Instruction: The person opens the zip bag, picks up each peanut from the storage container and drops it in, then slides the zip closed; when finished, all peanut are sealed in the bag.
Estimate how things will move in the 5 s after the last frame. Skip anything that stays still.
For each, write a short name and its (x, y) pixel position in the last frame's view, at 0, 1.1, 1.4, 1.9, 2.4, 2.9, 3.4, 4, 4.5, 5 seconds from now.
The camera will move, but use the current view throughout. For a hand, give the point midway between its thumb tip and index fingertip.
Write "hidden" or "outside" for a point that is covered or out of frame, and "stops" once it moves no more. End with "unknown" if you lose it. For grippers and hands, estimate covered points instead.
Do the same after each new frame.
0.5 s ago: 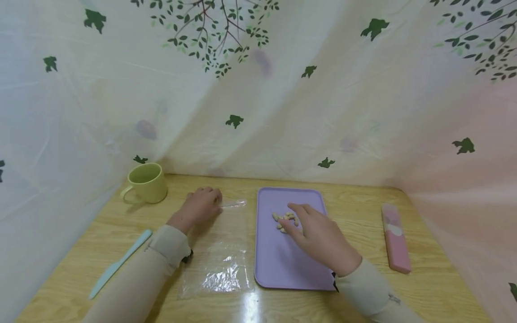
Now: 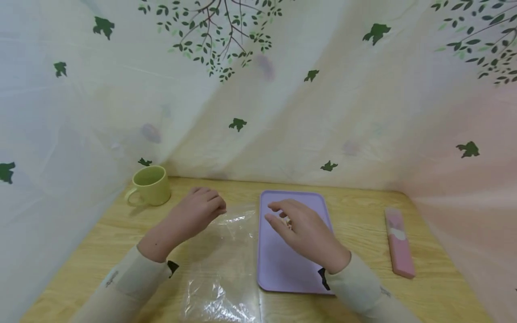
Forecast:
clear plastic zip bag: (221, 267) (228, 276) (229, 279) (230, 282) (236, 280) (242, 232) (242, 231) (223, 231) stops
left hand: (226, 212) (235, 228) (237, 227) (241, 236) (242, 236) (233, 233) (224, 224) (231, 200) (226, 209) (224, 210)
right hand: (267, 212) (246, 234) (248, 236) (254, 241) (257, 230) (278, 204) (287, 201) (273, 212) (270, 219) (284, 200)

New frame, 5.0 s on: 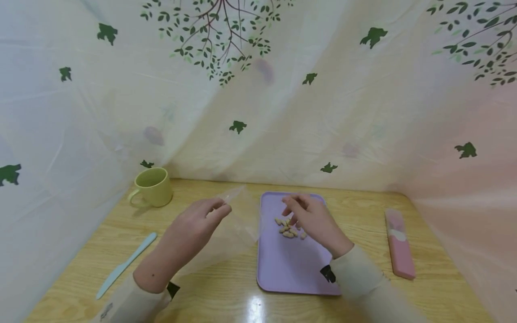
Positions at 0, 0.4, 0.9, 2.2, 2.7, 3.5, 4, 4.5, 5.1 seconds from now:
peanut in shell: hidden (309, 223) (309, 223) (296, 209) (273, 209) (259, 225) hidden hidden hidden
left hand: (223, 211) (227, 214) (236, 208) (233, 209) stops
right hand: (283, 201) (304, 198) (311, 217) (297, 212) (276, 215) (260, 225) (278, 209) (300, 212) (304, 234)

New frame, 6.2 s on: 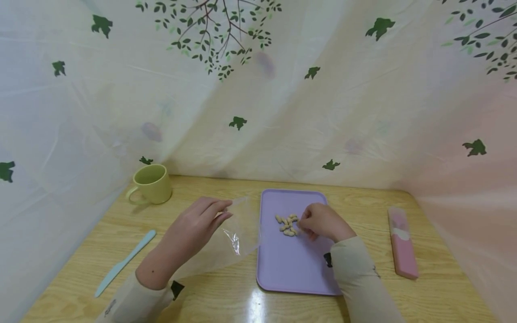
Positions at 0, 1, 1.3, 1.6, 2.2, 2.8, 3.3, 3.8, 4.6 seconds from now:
peanut in shell: (301, 225) (264, 230) (259, 236) hidden hidden hidden hidden hidden hidden
peanut in shell: (300, 224) (300, 224) (300, 224) (300, 224) (300, 224) (300, 224) (299, 223) (297, 223) (293, 203)
right hand: (302, 227) (265, 227) (259, 231) (259, 231) (284, 205) (300, 216) (300, 223) (301, 227) (295, 207)

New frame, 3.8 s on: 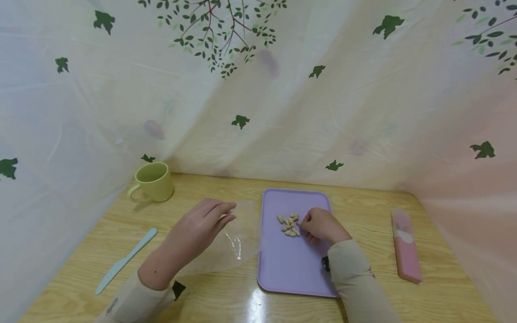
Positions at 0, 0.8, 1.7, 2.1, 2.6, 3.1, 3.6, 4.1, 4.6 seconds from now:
peanut in shell: (300, 223) (296, 203) (255, 233) hidden hidden hidden hidden hidden hidden
right hand: (303, 227) (297, 207) (259, 236) (259, 237) (283, 206) (298, 226) (296, 233) (295, 234) (298, 230)

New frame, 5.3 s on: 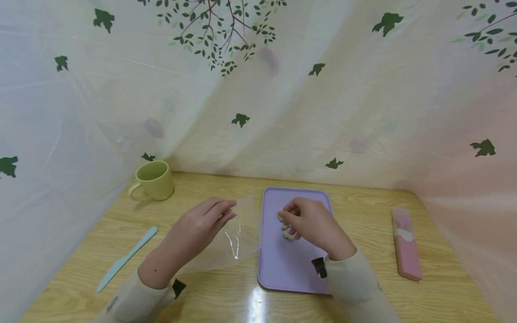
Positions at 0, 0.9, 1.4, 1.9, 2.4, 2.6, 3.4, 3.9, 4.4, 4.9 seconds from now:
peanut in shell: (280, 217) (256, 233) hidden hidden hidden hidden hidden hidden hidden hidden
peanut in shell: (288, 237) (288, 237) (288, 237) (288, 237) (287, 236) (286, 235) (284, 230) (280, 214) (266, 219) (255, 236)
right hand: (282, 217) (257, 233) (275, 208) (289, 208) (288, 232) (288, 235) (286, 233) (280, 219) (265, 223) (254, 232)

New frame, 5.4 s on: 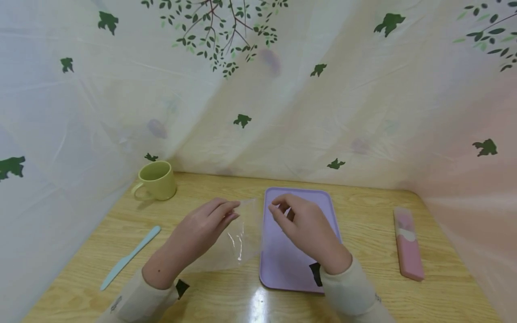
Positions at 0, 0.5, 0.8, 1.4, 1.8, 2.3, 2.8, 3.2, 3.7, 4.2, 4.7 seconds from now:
peanut in shell: (287, 227) (287, 227) (287, 227) (286, 229) (287, 229) (284, 223) (273, 217) (259, 225) (255, 239) hidden hidden
right hand: (271, 208) (288, 202) (289, 221) (288, 231) (290, 232) (288, 227) (275, 222) (262, 229) (259, 234) (265, 225) (293, 201)

